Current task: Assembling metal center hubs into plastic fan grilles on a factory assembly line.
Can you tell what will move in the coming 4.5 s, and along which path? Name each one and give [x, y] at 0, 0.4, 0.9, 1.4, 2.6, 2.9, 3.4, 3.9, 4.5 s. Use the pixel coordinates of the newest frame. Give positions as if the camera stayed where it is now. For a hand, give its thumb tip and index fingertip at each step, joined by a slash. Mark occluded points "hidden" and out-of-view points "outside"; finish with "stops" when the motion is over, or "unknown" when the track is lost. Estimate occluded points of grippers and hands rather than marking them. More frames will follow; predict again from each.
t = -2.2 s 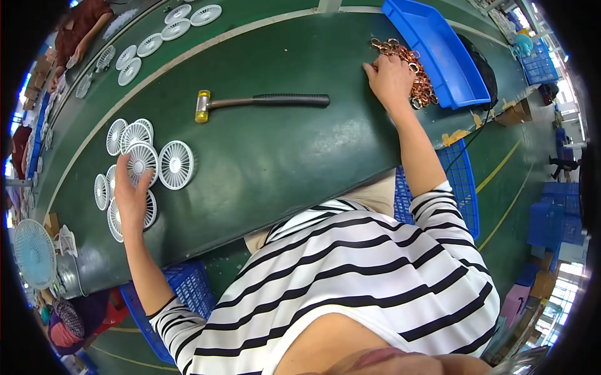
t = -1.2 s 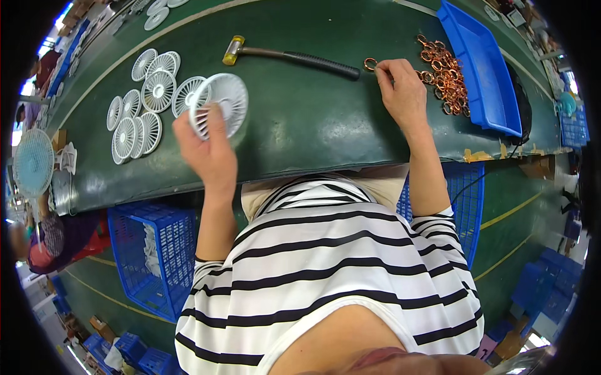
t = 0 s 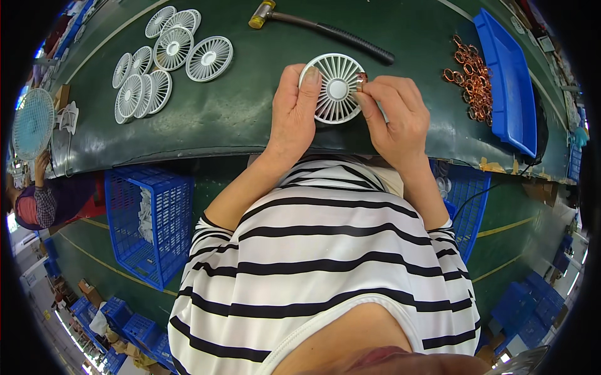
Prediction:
white round fan grille: [336, 88] [341, 88] [344, 86] [351, 114] [357, 128] [360, 114] [367, 90] [361, 98] [361, 98]
white round fan grille: [208, 58] [208, 58] [208, 58] [208, 58] [208, 58] [208, 58] [208, 58] [206, 56] [337, 84]
copper hub ring: [362, 82] [352, 78] [350, 87] [352, 113] [362, 128] [367, 118] hidden hidden hidden
copper hub ring: hidden hidden hidden hidden hidden hidden hidden [409, 69] [346, 86]
left hand: [313, 70]/[321, 76] [332, 90]/[326, 81] [338, 95]/[331, 80] [350, 110]/[349, 83] [358, 113]/[361, 102] [365, 118]/[360, 92] [363, 111]/[374, 87] [226, 67]/[204, 48] [313, 74]/[320, 61]
right hand: [356, 95]/[364, 89] [350, 92]/[355, 89] [348, 96]/[355, 94] [354, 122]/[350, 104] [364, 134]/[362, 117] [373, 118]/[373, 87] [421, 71]/[431, 64] [409, 80]/[412, 76] [344, 101]/[353, 94]

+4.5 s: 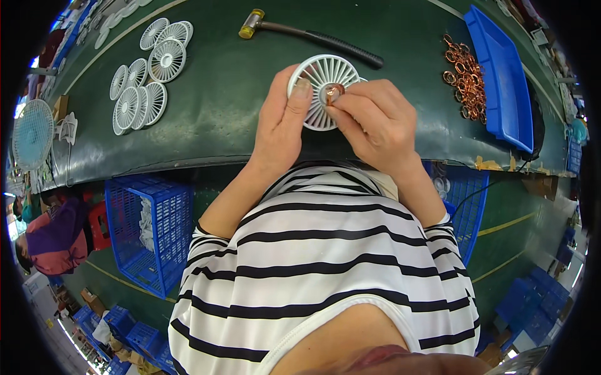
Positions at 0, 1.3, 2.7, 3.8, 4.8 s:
white round fan grille: [325, 92] [338, 102] [337, 99] [343, 116] [285, 79]
copper hub ring: [334, 93] [341, 103] [346, 99] [350, 122] hidden
left hand: [302, 82]/[310, 69] [337, 106]/[330, 81] [327, 104]/[323, 88] [343, 124]/[329, 91] [171, 59]/[155, 54]
right hand: [334, 108]/[342, 101] [345, 105]/[341, 78] [341, 110]/[352, 108] [370, 110]/[372, 71] [429, 71]/[437, 77]

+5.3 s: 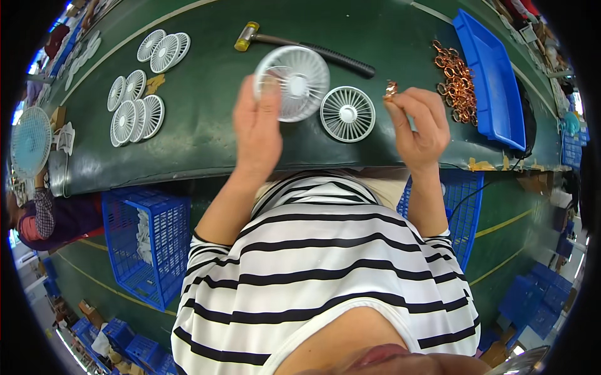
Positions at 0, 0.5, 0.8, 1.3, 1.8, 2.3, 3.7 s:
white round fan grille: [292, 83] [331, 104] [332, 105] [341, 138] [232, 73] [230, 82] [230, 82]
white round fan grille: [124, 122] [124, 122] [124, 122] [124, 122] [124, 122] [127, 117] [317, 92]
copper hub ring: [391, 90] [335, 105] [339, 108] [342, 143] hidden hidden hidden
left hand: [268, 83]/[277, 75] [322, 100]/[318, 78] [326, 100]/[322, 82] [342, 137]/[338, 110] [236, 87]/[225, 65] [133, 103]/[106, 123] [314, 109]/[304, 95]
right hand: [386, 102]/[395, 98] [340, 120]/[341, 111] [343, 118]/[349, 99] [353, 146]/[345, 124] [428, 86]/[434, 92] [430, 87]/[436, 90] [323, 105]/[329, 94]

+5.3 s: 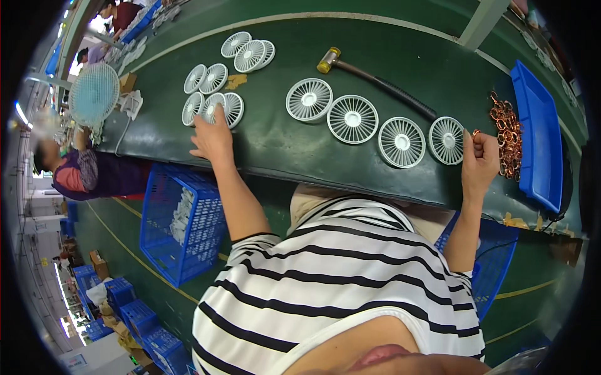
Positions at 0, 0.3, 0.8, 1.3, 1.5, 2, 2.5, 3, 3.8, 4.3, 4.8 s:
white round fan grille: [215, 109] [215, 100] [378, 119] [393, 135] [398, 140] [388, 147] [403, 143] [389, 132] [400, 136] [398, 131] [403, 119]
copper hub ring: [476, 135] [458, 133] [420, 137] [445, 132] [449, 132] [467, 132] [563, 123] hidden hidden hidden hidden
copper hub ring: hidden hidden hidden hidden hidden hidden hidden hidden [494, 115] [487, 103] [412, 128]
left hand: [219, 106]/[195, 117] [225, 103]/[194, 97] [357, 110]/[360, 111] [372, 119]/[378, 127] [377, 124]/[382, 132] [364, 132]/[368, 129] [381, 140]/[379, 135] [370, 131]/[368, 130] [379, 134]/[381, 132] [375, 125]/[380, 125] [384, 114]/[392, 112]
right hand: [467, 133]/[473, 137] [448, 138]/[454, 137] [413, 148]/[420, 140] [451, 146]/[442, 136] [460, 143]/[446, 134] [470, 141]/[463, 136] [562, 125]/[558, 122] unknown

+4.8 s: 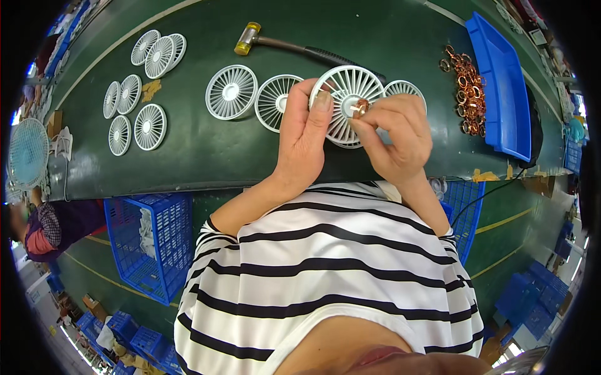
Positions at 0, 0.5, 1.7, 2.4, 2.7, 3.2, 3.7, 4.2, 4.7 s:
yellow-faced mallet with black grip: [309, 51] [309, 51] [308, 47] [488, 143] [444, 152] [434, 168] [407, 163] [405, 152] [396, 152]
white round fan grille: [346, 137] [346, 137] [346, 137] [346, 137] [346, 137] [358, 122] [365, 120] [384, 66] [384, 66]
white round fan grille: [281, 103] [281, 103] [281, 103] [281, 103] [281, 103] [281, 103] [281, 103] [287, 107] [321, 117]
white round fan grille: [405, 99] [405, 99] [405, 99] [406, 109] [409, 109] [423, 83] stops
white round fan grille: [347, 104] [337, 107] [193, 92] [188, 99] stops
copper hub ring: [360, 108] [346, 109] hidden hidden hidden hidden hidden hidden hidden
left hand: [322, 97]/[332, 89] [336, 124]/[321, 107] [210, 101]/[203, 89] [402, 132]/[417, 77] [401, 131]/[412, 67] [363, 139]/[390, 68] [355, 144]/[370, 72] [330, 136]/[343, 59] [332, 147]/[332, 71]
right hand: [354, 121]/[366, 117] [342, 115]/[349, 111] [348, 63]/[348, 52] [481, 187]/[483, 161] [451, 200]/[455, 176] [448, 205]/[448, 182] [437, 199]/[434, 175] [424, 191]/[421, 170] [419, 193]/[415, 167]

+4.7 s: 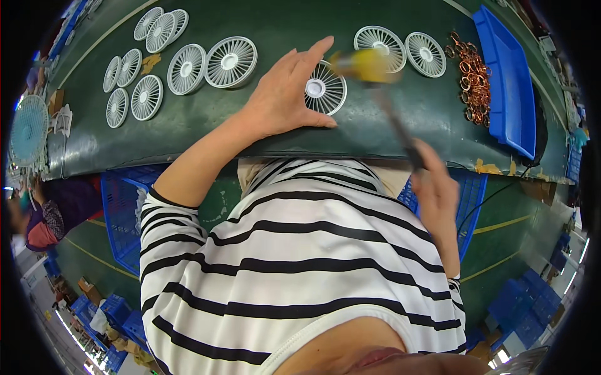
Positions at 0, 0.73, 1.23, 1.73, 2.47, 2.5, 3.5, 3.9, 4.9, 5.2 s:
yellow-faced mallet with black grip: [394, 122] [343, 149] [336, 102] [312, 144] [332, 59] [329, 61] [362, 52] outside [396, 40] [388, 47]
white round fan grille: [317, 88] [344, 41] [344, 41] [344, 41] [344, 41] [344, 41] [344, 41] outside outside hidden
white round fan grille: [231, 62] [230, 62] [279, 82] [281, 40] [281, 40] [281, 40] [285, 24] outside outside hidden
white round fan grille: [425, 54] [425, 54] [425, 54] [425, 54] [425, 54] [425, 54] [425, 54] outside outside hidden
white round fan grille: [187, 68] [187, 68] [187, 68] [188, 70] [235, 86] [235, 86] [307, 68] outside outside hidden
left hand: [328, 120]/[330, 41] [248, 81]/[225, 16] [297, 111]/[265, 34] [220, 76]/[184, 39] [257, 102]/[223, 52] [257, 103]/[219, 51] [313, 105]/[331, 67] outside [204, 19]/[184, 12] [129, 49]/[113, 47]
right hand: [419, 172]/[415, 144] [388, 166]/[380, 146] [380, 140]/[373, 116] [365, 154]/[353, 134] [376, 108]/[358, 84] [369, 113]/[351, 90] [386, 80]/[403, 72] outside [413, 74]/[424, 70] [418, 80]/[425, 76]

